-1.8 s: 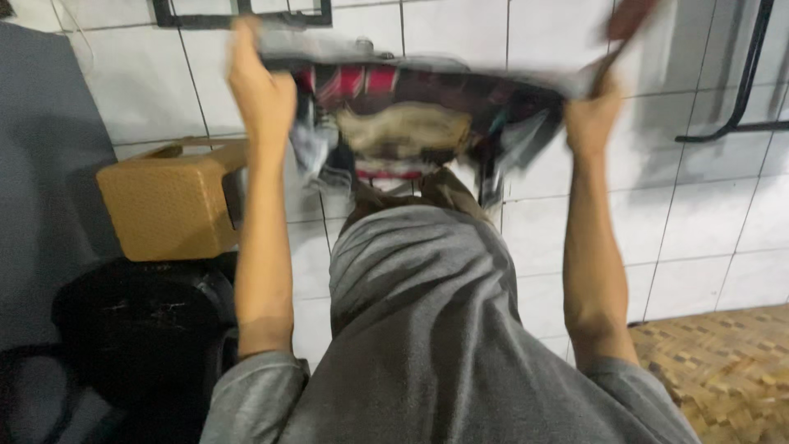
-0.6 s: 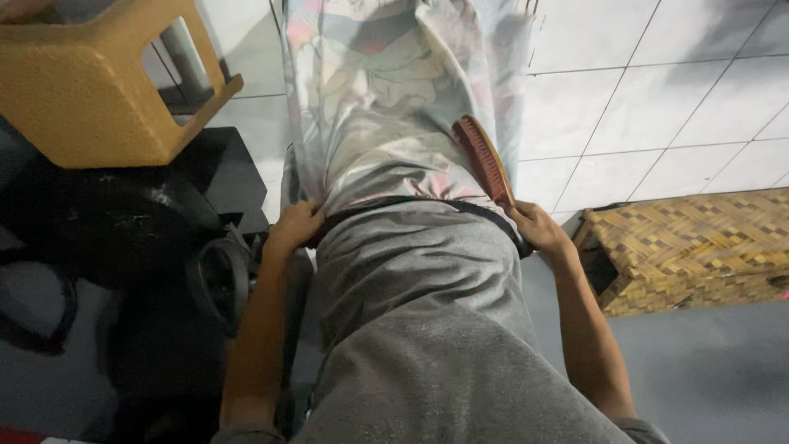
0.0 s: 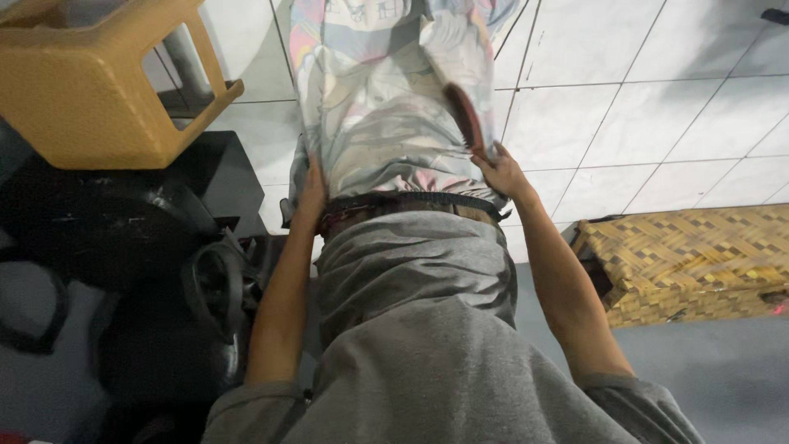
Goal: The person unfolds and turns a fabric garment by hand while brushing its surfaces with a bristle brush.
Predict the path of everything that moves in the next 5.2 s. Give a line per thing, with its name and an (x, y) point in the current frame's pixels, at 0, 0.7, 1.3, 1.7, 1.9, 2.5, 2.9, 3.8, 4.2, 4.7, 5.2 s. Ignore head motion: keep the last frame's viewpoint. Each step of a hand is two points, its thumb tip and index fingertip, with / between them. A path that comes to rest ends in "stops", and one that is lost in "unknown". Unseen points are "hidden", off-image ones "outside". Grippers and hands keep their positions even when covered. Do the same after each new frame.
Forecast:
pale blue patterned fabric cape: (392, 105) (404, 69) (399, 23) (336, 44) (330, 156) (404, 202) (397, 263) (363, 201) (421, 187) (499, 241) (542, 245)
wooden brush with red bristles: (469, 123) (469, 112) outside (478, 149) (543, 158) outside (650, 266) (435, 85) outside outside outside
left hand: (333, 160)/(333, 136) (310, 162)/(307, 155) (247, 122)/(250, 105) (248, 196)/(241, 192) (169, 210)/(165, 194) (215, 195)/(222, 180) (437, 380)/(458, 344) (426, 318)/(430, 307) (400, 255)/(398, 242) (386, 177)/(388, 161) (293, 131)/(278, 108)
right hand: (469, 159)/(469, 150) (500, 143)/(507, 137) (628, 99)/(637, 95) (477, 214)/(485, 204) (511, 230)/(515, 222) (585, 226)/(573, 228) (478, 300)/(455, 288) (411, 217)/(465, 191) (587, 137)/(617, 133) (702, 408)/outside outside

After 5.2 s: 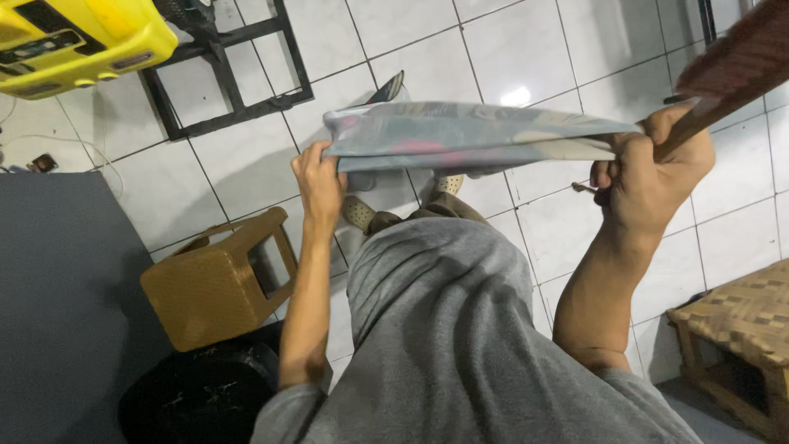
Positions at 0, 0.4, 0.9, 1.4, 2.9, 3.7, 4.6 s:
pale blue patterned fabric cape: (462, 138) (457, 146) (458, 154) (477, 159) (533, 64) (461, 119) (428, 147)
wooden brush with red bristles: (727, 80) (750, 123) (731, 111) (683, 76) (554, 81) (523, 43) (457, 88)
left hand: (341, 167)/(333, 153) (284, 148)/(281, 131) (264, 177)/(267, 167) (463, 180)/(463, 165) (543, 94)/(538, 94) (439, 74)/(428, 32) (394, 111)/(419, 108)
right hand: (636, 134)/(649, 145) (670, 159)/(676, 166) (661, 151)/(669, 158) (590, 159)/(602, 170) (540, 176)/(492, 209) (520, 123)/(506, 162) (480, 126)/(473, 156)

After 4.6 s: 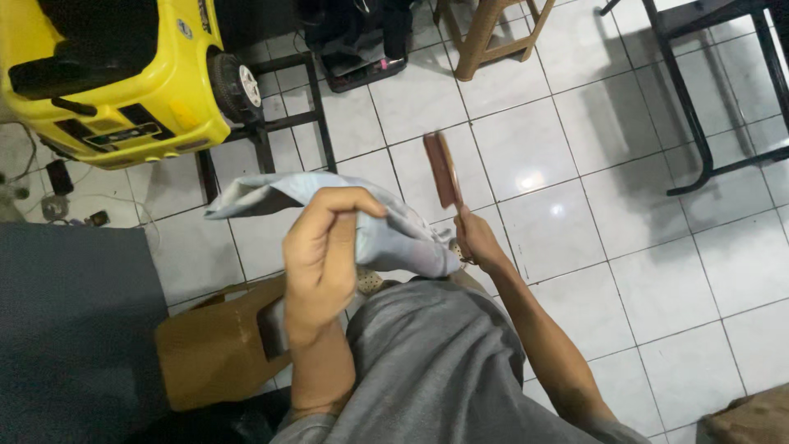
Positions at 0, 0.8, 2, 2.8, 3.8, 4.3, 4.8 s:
pale blue patterned fabric cape: (376, 228) (348, 229) (372, 192) (324, 195) (298, 161) (298, 136) (351, 177)
wooden brush with red bristles: (445, 176) (462, 250) (479, 144) (455, 201) (437, 172) (422, 239) (470, 108)
left hand: (352, 203)/(370, 201) (342, 229)/(329, 190) (391, 198)/(308, 103) (320, 197)/(180, 114) (326, 156)/(194, 169) (317, 120)/(173, 127) (350, 189)/(313, 103)
right hand: (465, 207)/(460, 233) (473, 250)/(483, 265) (490, 202)/(479, 231) (464, 218)/(473, 238) (467, 207)/(465, 230) (437, 271)/(435, 247) (482, 185)/(463, 213)

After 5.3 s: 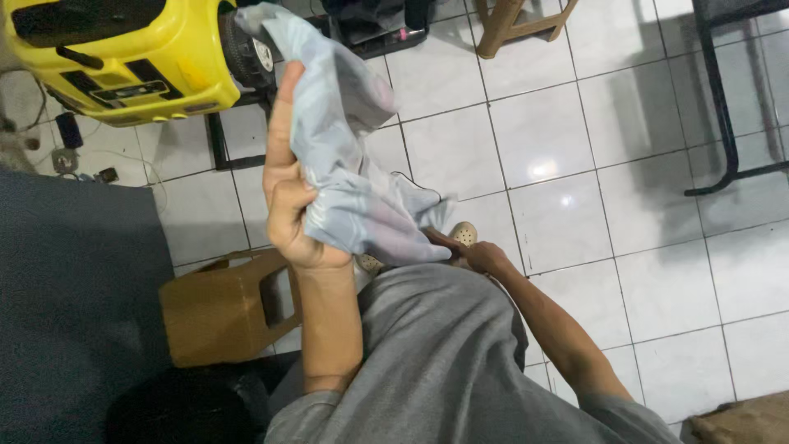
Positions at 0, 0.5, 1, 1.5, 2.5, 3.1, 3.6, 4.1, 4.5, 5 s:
pale blue patterned fabric cape: (345, 160) (441, 194) (453, 178) (446, 191) (375, 200) (381, 201) (334, 192) (374, 175) (341, 167) (370, 169)
wooden brush with red bristles: (444, 241) (524, 87) (553, 90) (476, 147) (390, 210) (462, 140) (406, 221) (483, 118) (423, 243) (472, 134)
left hand: (320, 185)/(296, 90) (411, 192)/(441, 178) (456, 202)/(442, 194) (436, 164)/(451, 154) (346, 183)/(347, 128) (360, 169)/(376, 136) (311, 159)/(274, 94) (415, 193)/(321, 100) (372, 188)/(224, 88) (395, 176)/(256, 118)
right hand: (457, 256)/(461, 255) (500, 167)/(485, 151) (495, 151)/(499, 138) (439, 232)/(431, 233) (417, 231)/(415, 246) (481, 197)/(473, 227) (426, 259)/(428, 239) (496, 185)/(477, 214) (418, 239)/(419, 245) (490, 185)/(482, 214)

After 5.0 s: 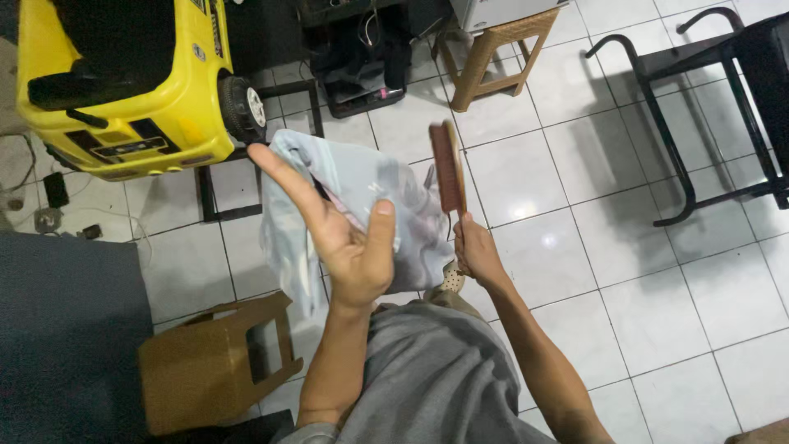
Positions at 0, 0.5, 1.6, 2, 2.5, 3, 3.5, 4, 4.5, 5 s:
pale blue patterned fabric cape: (364, 197) (335, 172) (286, 190) (344, 214) (383, 238) (442, 244) (433, 250) (405, 274) (404, 238) (364, 242)
wooden brush with red bristles: (450, 173) (430, 273) (425, 203) (472, 178) (483, 170) (451, 186) (440, 127) (458, 164) (474, 195) (397, 254)
left hand: (385, 203)/(265, 158) (345, 159)/(212, 139) (313, 183)/(193, 183) (362, 207)/(279, 181) (363, 245)/(343, 218) (439, 250)/(428, 238) (487, 306)/(475, 309) (394, 233)/(411, 231) (387, 215)/(396, 207) (332, 253)/(362, 234)
right hand: (470, 217)/(466, 244) (434, 278)/(433, 276) (431, 241)/(442, 251) (405, 230)/(403, 220) (447, 230)/(448, 228) (501, 238)/(505, 221) (459, 180)/(475, 192) (441, 281)/(443, 278) (496, 230)/(496, 255) (417, 263)/(426, 274)

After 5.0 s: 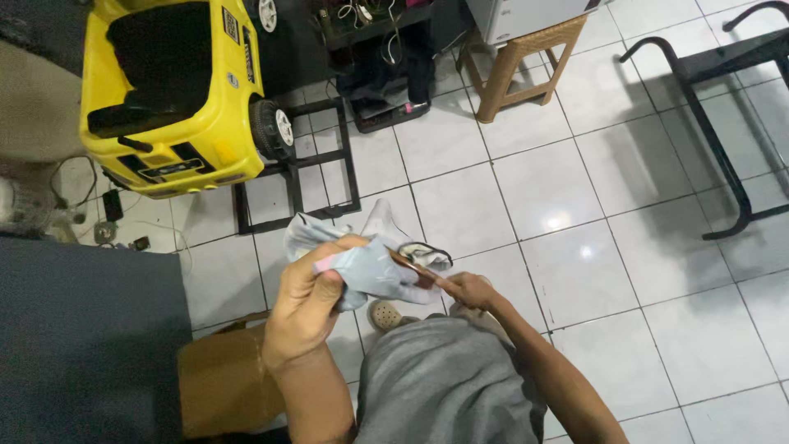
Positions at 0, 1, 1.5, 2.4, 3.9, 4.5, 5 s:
pale blue patterned fabric cape: (370, 265) (385, 279) (417, 226) (397, 260) (391, 241) (396, 238) (391, 265)
wooden brush with red bristles: (417, 270) (441, 259) (445, 211) (478, 199) hidden hidden (457, 250)
left hand: (338, 277)/(369, 257) (323, 239)/(339, 220) (411, 246)/(425, 237) (370, 211)/(380, 209) (363, 219)/(357, 188) (397, 228)/(384, 185) (371, 245)/(329, 183)
right hand: (437, 280)/(447, 291) (472, 306)/(472, 304) (482, 252)/(477, 284) (489, 248)/(473, 274) unknown

